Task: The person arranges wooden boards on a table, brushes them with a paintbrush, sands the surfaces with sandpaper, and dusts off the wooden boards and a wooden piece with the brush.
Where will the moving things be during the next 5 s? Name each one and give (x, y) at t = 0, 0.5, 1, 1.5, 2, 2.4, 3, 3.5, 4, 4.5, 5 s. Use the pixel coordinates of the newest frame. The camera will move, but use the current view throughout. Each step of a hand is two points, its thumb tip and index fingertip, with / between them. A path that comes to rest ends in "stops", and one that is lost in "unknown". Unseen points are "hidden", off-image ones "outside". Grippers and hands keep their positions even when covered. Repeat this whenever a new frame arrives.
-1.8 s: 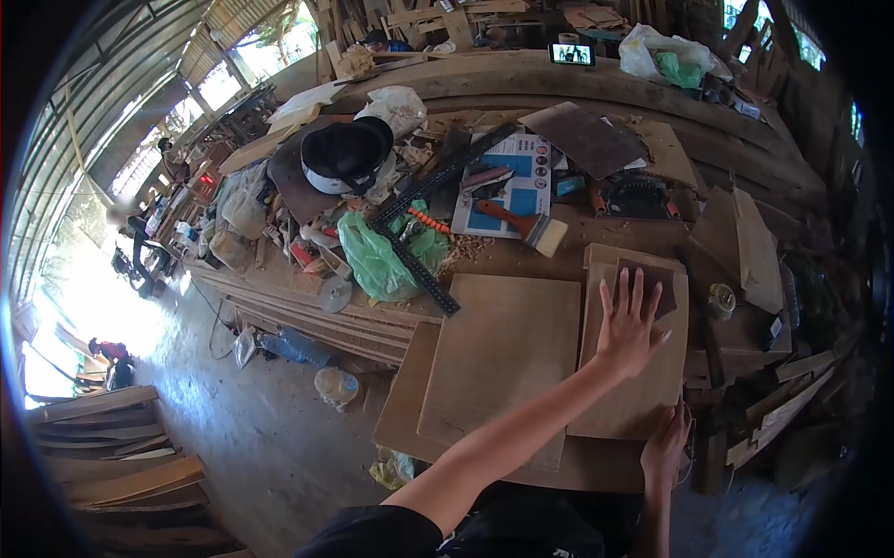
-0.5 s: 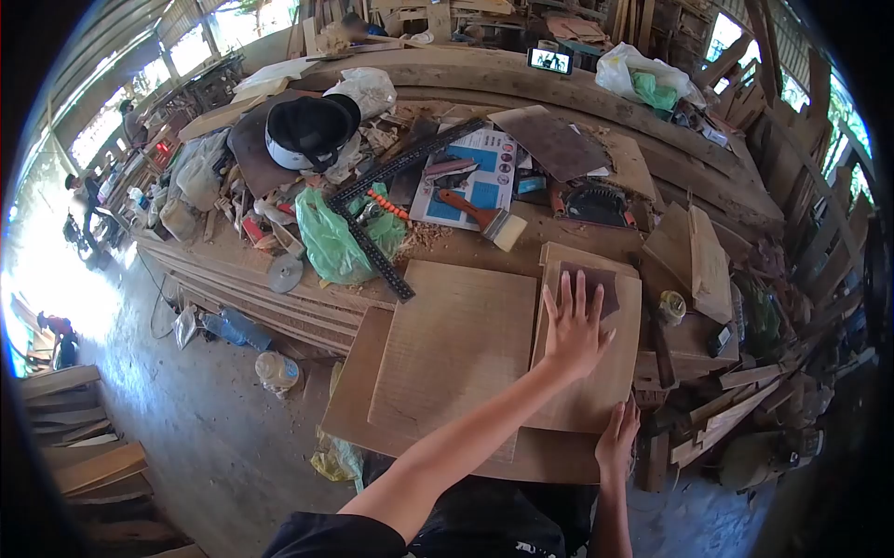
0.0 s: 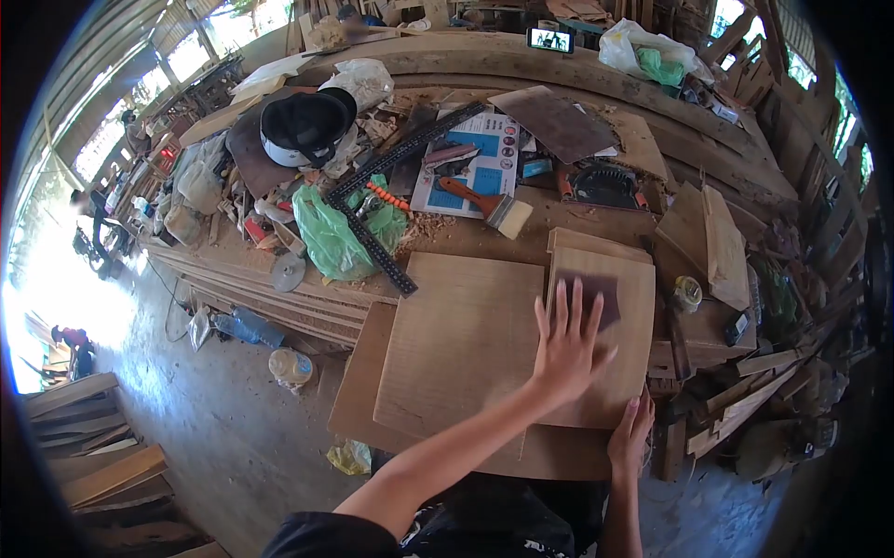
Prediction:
small dark red sandpaper piece: (588, 301) (572, 362) (596, 300) (586, 384) (623, 366) (471, 356) (457, 288) (476, 308) (491, 340) (495, 342) (498, 344)
left hand: (613, 349)/(599, 296) (593, 415)/(581, 361) (620, 354)/(608, 298) (583, 444)/(598, 389) (613, 422)/(627, 371) (492, 404)/(479, 351) (489, 331)/(462, 284) (508, 355)/(483, 303) (519, 387)/(498, 334) unknown

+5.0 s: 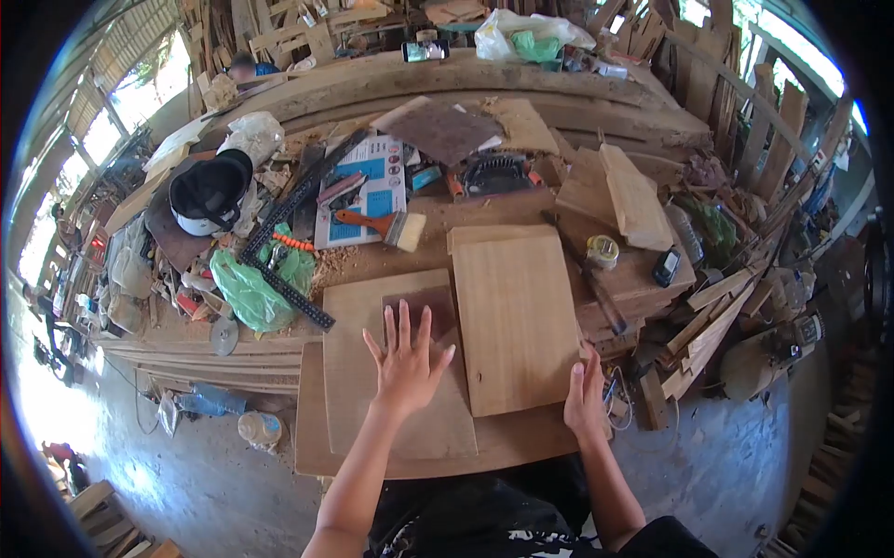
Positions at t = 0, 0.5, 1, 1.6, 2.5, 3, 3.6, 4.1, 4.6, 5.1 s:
small dark red sandpaper piece: (421, 352) (425, 353) (420, 322) (421, 316) (425, 371) (417, 362) (415, 343) (410, 354) stops
right hand: (579, 365)/(586, 343) (578, 364)/(581, 345) (576, 363)/(581, 344) (573, 367)/(584, 346) (573, 366)/(583, 345) (581, 350)/(594, 314) unknown

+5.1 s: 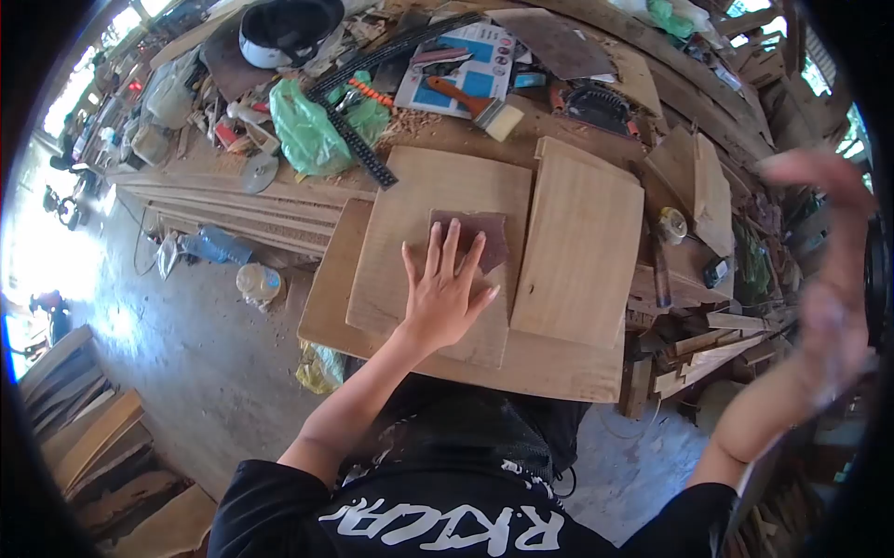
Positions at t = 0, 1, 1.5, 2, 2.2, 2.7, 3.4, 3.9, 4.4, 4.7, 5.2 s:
small dark red sandpaper piece: (468, 241) (409, 209) (386, 309) (406, 344) (404, 338) (436, 288) (446, 95) stops
paintbrush with orange handle: (481, 109) (481, 109) (481, 109) (479, 108) (480, 110) (480, 104) (449, 148) (476, 199) (458, 214) (431, 210) (440, 270)
left hand: (491, 291)/(480, 236) (434, 251)/(414, 204) (412, 362)/(393, 307) (411, 381)/(403, 338) (414, 374)/(409, 333) (425, 265)/(412, 263) (407, 114)/(435, 104) (486, 181)/(477, 174) (478, 200)/(469, 187) (444, 195)/(438, 181) (449, 255)/(444, 245)
right hand: (801, 281)/(801, 180) (529, 287)/(531, 266) (530, 286)/(532, 265) (492, 125)/(504, 96) (491, 128)/(505, 92) (504, 116)/(506, 113) (505, 137)/(500, 149) (544, 122)/(540, 133) (540, 125)/(541, 140) stops

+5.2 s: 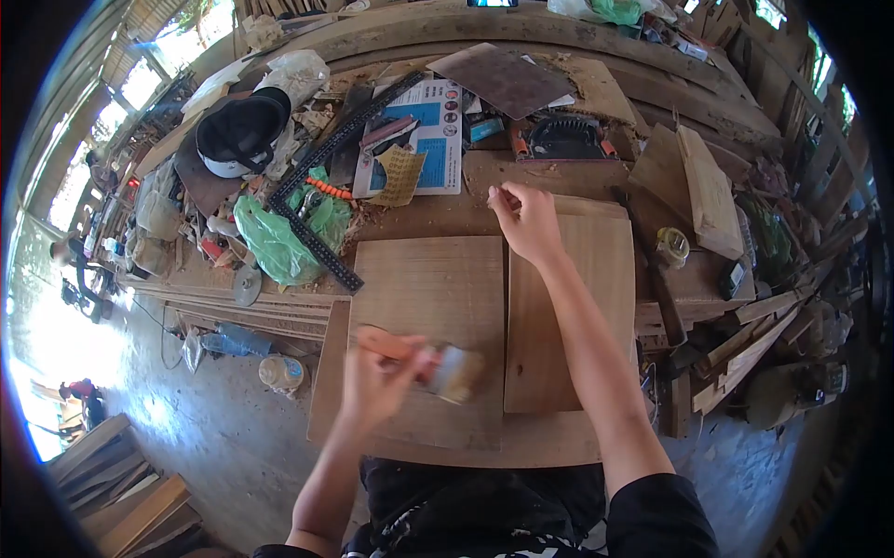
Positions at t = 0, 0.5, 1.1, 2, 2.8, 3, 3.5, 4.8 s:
paintbrush with orange handle: (426, 363) (470, 403) (431, 403) (452, 424) (331, 361) (389, 367) (409, 281) (530, 246)
left hand: (423, 355)/(419, 343) (481, 402)/(475, 394) (453, 407)/(446, 399) (452, 420)/(450, 416) (329, 350)/(331, 352) (409, 371)/(403, 366) (429, 285)/(424, 271) (544, 309)/(514, 258)
right hand: (492, 191)/(499, 204) (492, 191)/(499, 206) (490, 193)/(499, 211) (490, 194)/(502, 212) (484, 191)/(493, 204) (487, 192)/(497, 205) (484, 208)/(488, 212) (540, 219)/(538, 232)

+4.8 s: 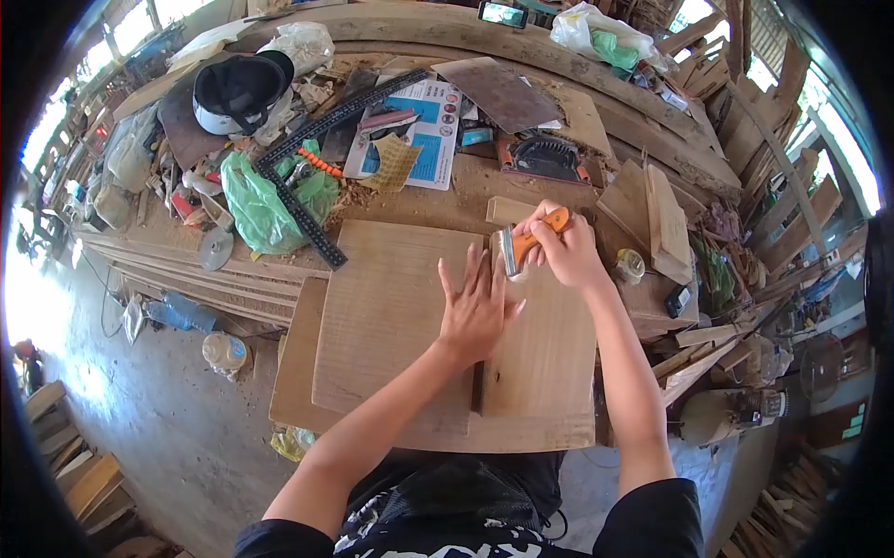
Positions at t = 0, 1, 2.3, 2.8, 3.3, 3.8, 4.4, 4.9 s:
paintbrush with orange handle: (525, 243) (609, 383) (556, 333) (457, 220) (450, 237) (458, 212) (467, 205) (453, 221)
narrow wooden strip: (520, 211) (576, 228) (412, 252) (427, 282) (425, 282) (424, 278) (426, 275) (421, 289)
left hand: (519, 304)/(497, 254) (536, 223)/(534, 201) (401, 298)/(368, 268) (420, 335)/(393, 301) (423, 327)/(397, 288) (424, 329)/(372, 280) stops
right hand: (533, 222)/(529, 233) (613, 371)/(611, 379) (550, 315)/(543, 328) (439, 220)/(444, 216) (431, 217)/(437, 224) (458, 183)/(455, 196) (474, 175)/(470, 190) (458, 186)/(452, 200)

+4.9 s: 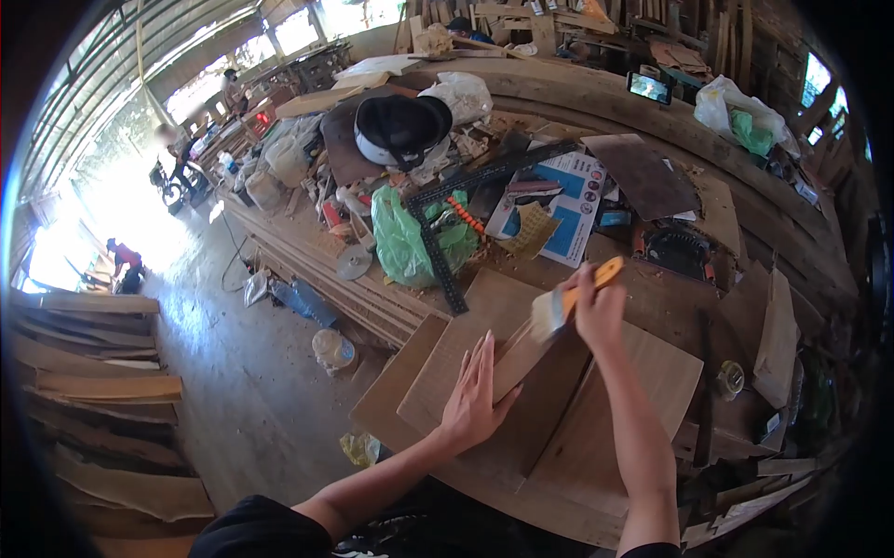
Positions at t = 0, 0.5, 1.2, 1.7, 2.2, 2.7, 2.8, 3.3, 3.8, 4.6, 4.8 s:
paintbrush with orange handle: (570, 300) (525, 351) (434, 344) (448, 341) (476, 371) (490, 380) (482, 374) (480, 399) (444, 344) (424, 324) (453, 333)
narrow wooden strip: (520, 356) (514, 352) (513, 362) (514, 360) (527, 350) (526, 344) (516, 338) (512, 354) (506, 333) (493, 337) (496, 338)
left hand: (518, 390)/(487, 336) (523, 396)/(496, 335) (454, 355)/(430, 357) (464, 343)/(444, 334) (492, 374)/(487, 362) (508, 385)/(497, 375) (492, 379)/(482, 370) (500, 406)/(484, 398) (462, 344)/(453, 334) (438, 320)/(429, 318) (462, 337)/(450, 337)
right hand: (582, 267)/(575, 279) (517, 328)/(525, 322) (532, 312)/(538, 302) (539, 305)/(551, 290) (540, 308)/(551, 293) (545, 300)/(558, 288) (542, 304)/(551, 293) (533, 315)/(538, 300) (532, 313)/(535, 309) (517, 331)/(537, 325) (518, 331)/(537, 325)

